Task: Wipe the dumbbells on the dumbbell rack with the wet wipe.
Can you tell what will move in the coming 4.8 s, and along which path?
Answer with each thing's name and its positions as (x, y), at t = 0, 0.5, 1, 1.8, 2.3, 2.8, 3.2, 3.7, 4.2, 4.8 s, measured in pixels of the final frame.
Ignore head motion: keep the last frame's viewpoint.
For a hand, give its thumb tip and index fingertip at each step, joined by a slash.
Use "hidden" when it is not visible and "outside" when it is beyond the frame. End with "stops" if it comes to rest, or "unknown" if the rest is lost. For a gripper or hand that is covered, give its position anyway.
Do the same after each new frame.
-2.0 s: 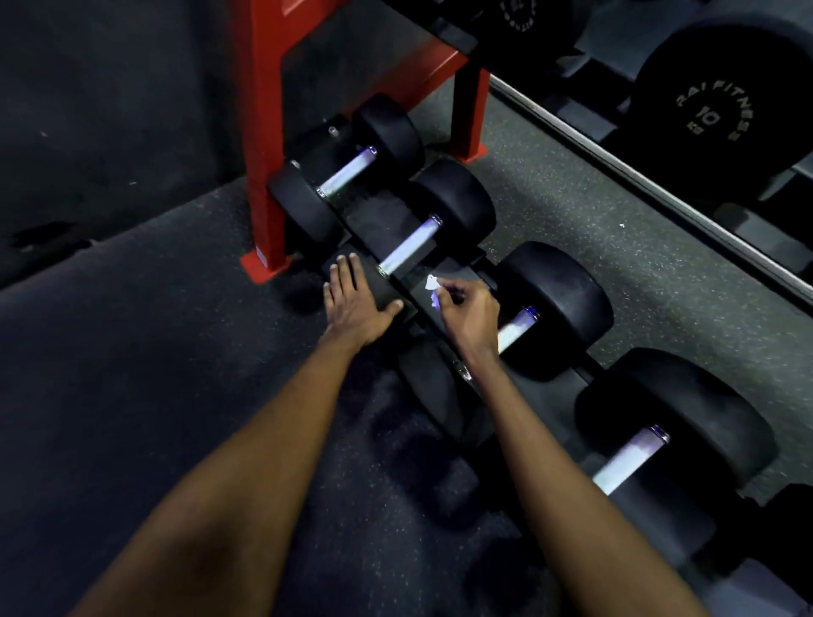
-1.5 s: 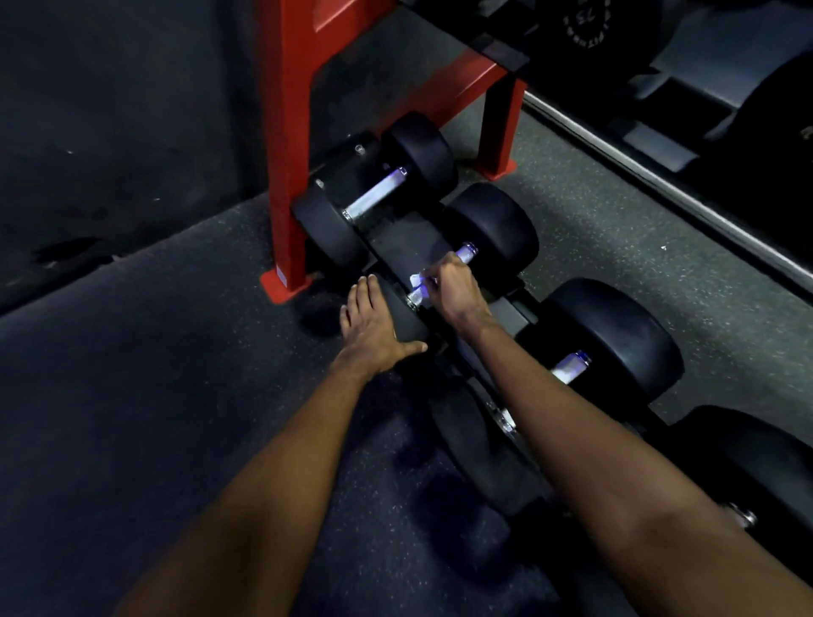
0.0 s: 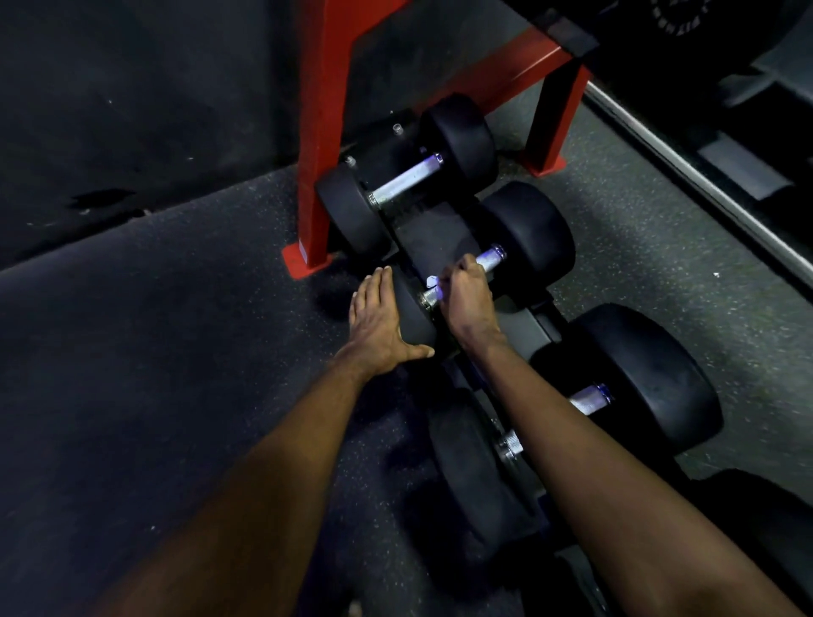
white wet wipe: (434, 284) (426, 289) (420, 292) (433, 293) (446, 301) (440, 282) (439, 283) (439, 288) (461, 294) (449, 270)
left hand: (433, 353)/(380, 268) (432, 350)/(380, 270) (428, 346)/(383, 273) (423, 350)/(384, 274) (427, 348)/(385, 275) (420, 341)/(382, 271) stops
right hand: (454, 295)/(447, 289) (439, 294)/(438, 295) (437, 308)/(428, 297) (443, 303)/(444, 293) (450, 303)/(447, 307) (446, 291)/(439, 287) (454, 284)/(449, 278) (447, 301)/(445, 287) (451, 310)/(447, 296) (459, 280)/(454, 272)

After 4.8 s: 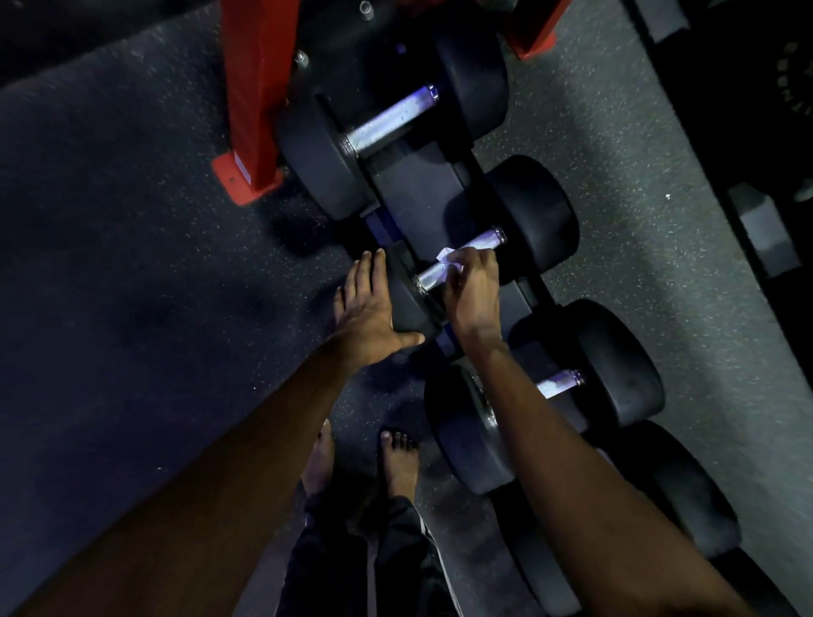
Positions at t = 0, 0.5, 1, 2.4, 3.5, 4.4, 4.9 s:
white wet wipe: (448, 258) (481, 234) (461, 244) (418, 184) (372, 153) (367, 120) (365, 122)
left hand: (422, 339)/(374, 250) (431, 330)/(372, 244) (432, 332)/(371, 245) (358, 220)/(331, 170) (351, 197)/(299, 99) stops
right hand: (459, 272)/(453, 259) (471, 264)/(479, 232) (462, 259)/(467, 246) (419, 172)/(420, 187) (363, 164)/(359, 163) (384, 126)/(381, 123) (382, 136)/(364, 116)

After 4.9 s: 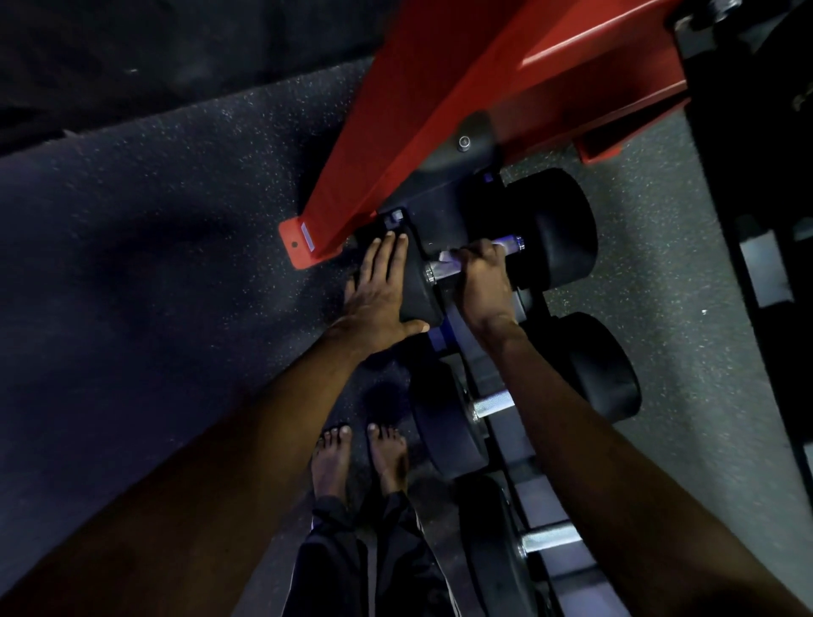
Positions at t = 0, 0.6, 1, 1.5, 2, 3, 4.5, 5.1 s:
white wet wipe: (450, 257) (463, 274) (469, 272) (468, 243) (500, 238) (475, 264) (502, 242) outside
left hand: (428, 331)/(398, 238) (426, 331)/(397, 237) (427, 331)/(398, 237) (428, 331)/(397, 237) (429, 330)/(397, 237) (429, 330)/(396, 238) (367, 283)/(351, 246) unknown
right hand: (464, 274)/(449, 250) (448, 283)/(441, 280) (464, 284)/(475, 276) (474, 256)/(474, 241) (479, 273)/(504, 238) (475, 287)/(470, 256) (492, 224)/(477, 261) outside

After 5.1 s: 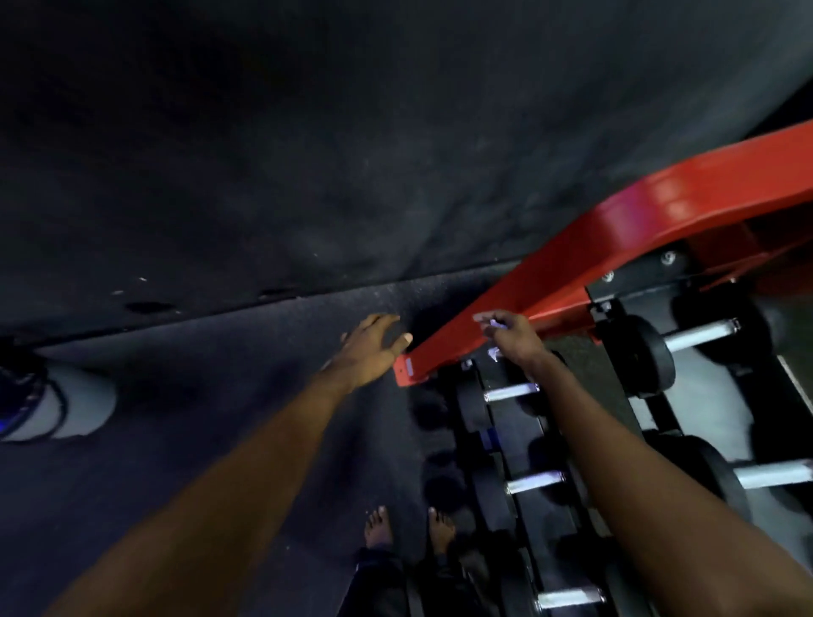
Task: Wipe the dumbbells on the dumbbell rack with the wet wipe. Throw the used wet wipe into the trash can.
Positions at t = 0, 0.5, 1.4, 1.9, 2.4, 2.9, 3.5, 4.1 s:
white wet wipe: (495, 333) (344, 191) outside outside outside outside outside outside
left hand: (409, 335)/(397, 315) (128, 232)/(113, 195) unknown
right hand: (490, 333)/(477, 325) (311, 183)/(300, 177) outside unknown

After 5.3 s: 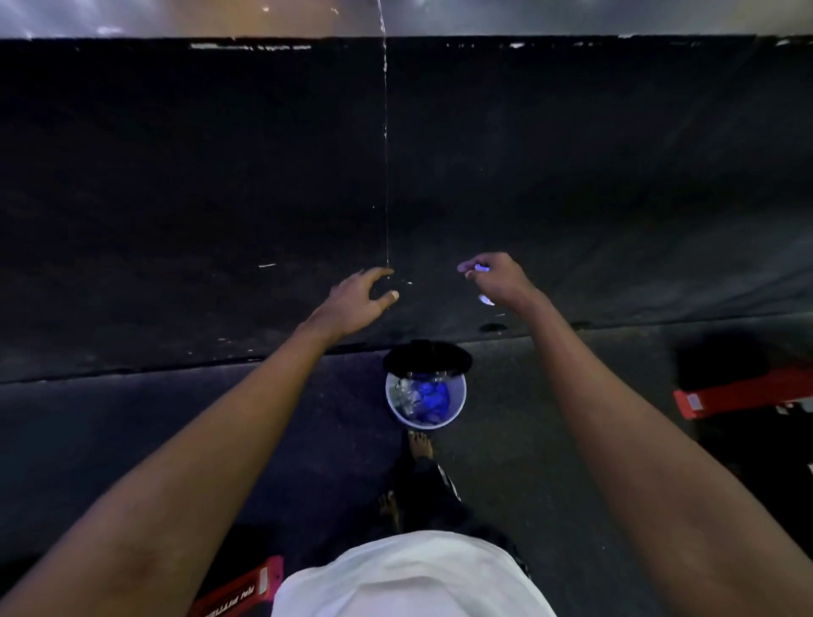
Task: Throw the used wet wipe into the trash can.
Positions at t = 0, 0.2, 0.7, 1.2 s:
white wet wipe: (484, 282) (473, 308) (434, 362) (427, 371)
left hand: (399, 297)/(391, 278) (406, 318)/(401, 298) (412, 364)/(408, 353) (403, 364)/(400, 356)
right hand: (469, 276)/(458, 275) (461, 305)/(450, 305) (430, 360)/(427, 367) (426, 374)/(423, 372)

